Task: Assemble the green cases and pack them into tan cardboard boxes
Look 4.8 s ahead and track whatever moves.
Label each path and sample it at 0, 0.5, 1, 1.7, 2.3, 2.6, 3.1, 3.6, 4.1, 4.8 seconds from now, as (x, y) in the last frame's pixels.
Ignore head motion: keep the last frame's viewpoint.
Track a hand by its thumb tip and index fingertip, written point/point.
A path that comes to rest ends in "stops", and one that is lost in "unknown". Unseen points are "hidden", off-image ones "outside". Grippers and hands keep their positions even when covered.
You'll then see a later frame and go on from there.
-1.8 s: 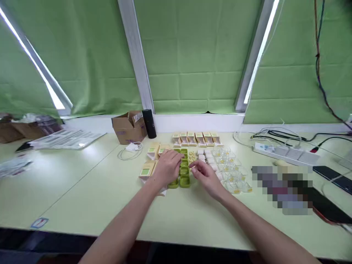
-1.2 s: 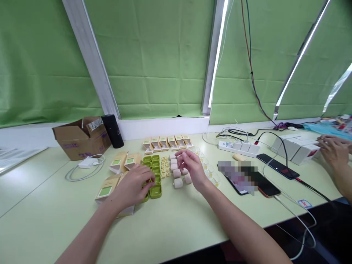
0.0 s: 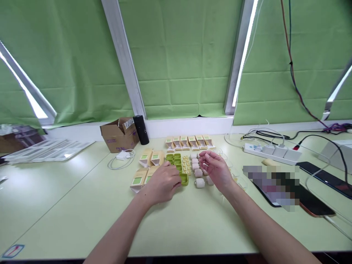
green plastic case: hidden (189, 160) (189, 163) (187, 161) (190, 164) (192, 162) (191, 164) (186, 165) (174, 157) (173, 155)
left hand: (180, 181)/(178, 188) (181, 165)/(185, 169) (186, 171)/(187, 158) (185, 164)/(182, 159) (182, 163)/(187, 172) (187, 165)/(186, 161) (189, 172)/(188, 156) (189, 173)/(184, 157) (178, 165)/(169, 152) (175, 164)/(166, 151)
right hand: (204, 155)/(202, 156) (189, 168)/(190, 155) (189, 169)/(194, 157) (188, 172)/(191, 158) (188, 172)/(191, 161) (189, 170)/(193, 160) (187, 170)/(192, 161) (193, 166)/(194, 158) (192, 172)/(189, 175) (189, 173)/(186, 175)

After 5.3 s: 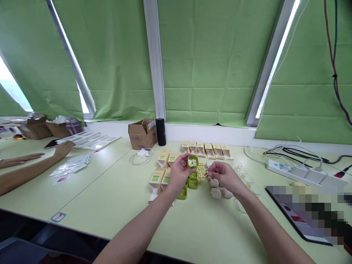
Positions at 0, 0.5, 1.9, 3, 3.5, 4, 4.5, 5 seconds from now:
green plastic case: (193, 161) (198, 165) (202, 169) (200, 167) (202, 169) stops
small yellow plastic clip: (207, 174) (214, 164) (207, 169) (204, 169) (199, 169) stops
left hand: (197, 170)/(191, 156) (202, 173)/(197, 156) (205, 178)/(204, 163) (203, 176)/(202, 161) (201, 176)/(205, 162) (201, 169)/(201, 168) (203, 168)/(200, 171) (203, 167)/(198, 170)
right hand: (205, 172)/(209, 174) (215, 162)/(216, 161) (209, 169)/(206, 169) (208, 173)/(203, 167) (208, 175)/(204, 162) (209, 173)/(207, 162) (207, 174)/(206, 165) (208, 175)/(206, 166)

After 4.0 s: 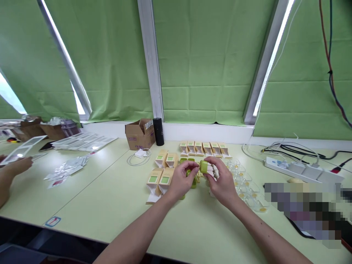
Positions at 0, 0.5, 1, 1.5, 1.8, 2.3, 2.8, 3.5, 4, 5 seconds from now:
left hand: (199, 169)/(199, 168) (201, 167)/(198, 170) (200, 167)/(197, 170) (200, 166)/(196, 169) (198, 166)/(195, 168) (201, 174)/(200, 161) (202, 175)/(203, 160) (200, 175)/(203, 163) stops
right hand: (207, 172)/(205, 161) (206, 174)/(204, 164) (206, 174)/(204, 165) (206, 174)/(205, 164) (207, 173)/(206, 163) (209, 174)/(206, 160) (209, 176)/(205, 168) (209, 177)/(200, 168) (209, 176)/(200, 171) (209, 176)/(199, 167)

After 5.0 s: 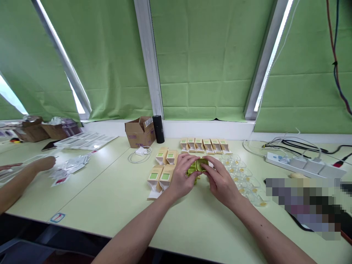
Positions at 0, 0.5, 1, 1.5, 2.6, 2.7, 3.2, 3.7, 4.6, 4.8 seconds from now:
green plastic case: (202, 164) (203, 164) (199, 165) (204, 165) (192, 155) (191, 156) (191, 155) (191, 156) (196, 160) (197, 160)
small yellow plastic clip: hidden (203, 165) (199, 167) (203, 165) (192, 156) (191, 156) (191, 156) hidden hidden hidden
white rounded insert: hidden hidden hidden (214, 188) (214, 188) (214, 187) (213, 174) (205, 155) (205, 159) (205, 160)
left hand: (201, 171)/(202, 159) (200, 169)/(200, 156) (197, 160)/(194, 167) (198, 166)/(198, 158) (191, 159)/(190, 153) (191, 159)/(191, 154) (190, 159)/(191, 155) (189, 156)/(191, 156) (196, 160)/(196, 155) (198, 161)/(196, 156)
right hand: (208, 172)/(199, 163) (207, 171)/(204, 160) (205, 174)/(202, 160) (204, 171)/(204, 160) (219, 184)/(214, 180) (220, 189)/(213, 183) (215, 177)/(215, 171) (207, 157)/(205, 153) (204, 160)/(205, 154) (203, 161)/(204, 158)

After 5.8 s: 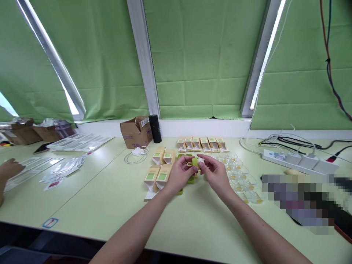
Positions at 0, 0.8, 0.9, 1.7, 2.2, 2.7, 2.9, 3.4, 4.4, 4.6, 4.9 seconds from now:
left hand: (200, 167)/(194, 160) (197, 165)/(195, 152) (195, 164)/(194, 152) (197, 163)/(197, 154) (197, 163)/(196, 155) (195, 163)/(195, 155) (198, 166)/(196, 155) (199, 165)/(197, 156) (186, 156)/(192, 153) (190, 160)/(188, 151) (192, 167)/(198, 157)
right hand: (198, 161)/(196, 157) (196, 164)/(198, 161) (196, 165)/(199, 162) (200, 168)/(192, 158) (202, 168)/(193, 158) (201, 168)/(192, 158) (200, 168)/(192, 158) (200, 168)/(192, 159) (197, 164)/(203, 154) (199, 160)/(201, 156) (202, 157)/(201, 160)

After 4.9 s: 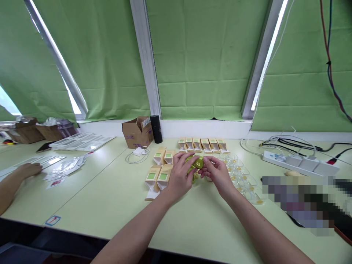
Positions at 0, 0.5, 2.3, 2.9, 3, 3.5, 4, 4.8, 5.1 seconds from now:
green plastic case: (198, 162) (197, 162) (185, 157) (182, 156) (183, 156) (183, 157) (184, 158) (190, 157) (191, 158)
white rounded insert: hidden hidden (186, 153) (183, 152) (183, 152) (184, 153) (186, 154) (193, 161) (195, 162)
clear plastic cover with yellow sticker: (256, 199) (256, 199) hidden (208, 153) (205, 153) (200, 164) (198, 164) stops
left hand: (193, 167)/(199, 157) (199, 169)/(196, 156) (180, 150)/(184, 156) (177, 150)/(181, 155) (177, 150)/(181, 155) (179, 151)/(181, 155) (182, 153)/(184, 156) (189, 157)/(190, 159) (191, 159)/(192, 161)

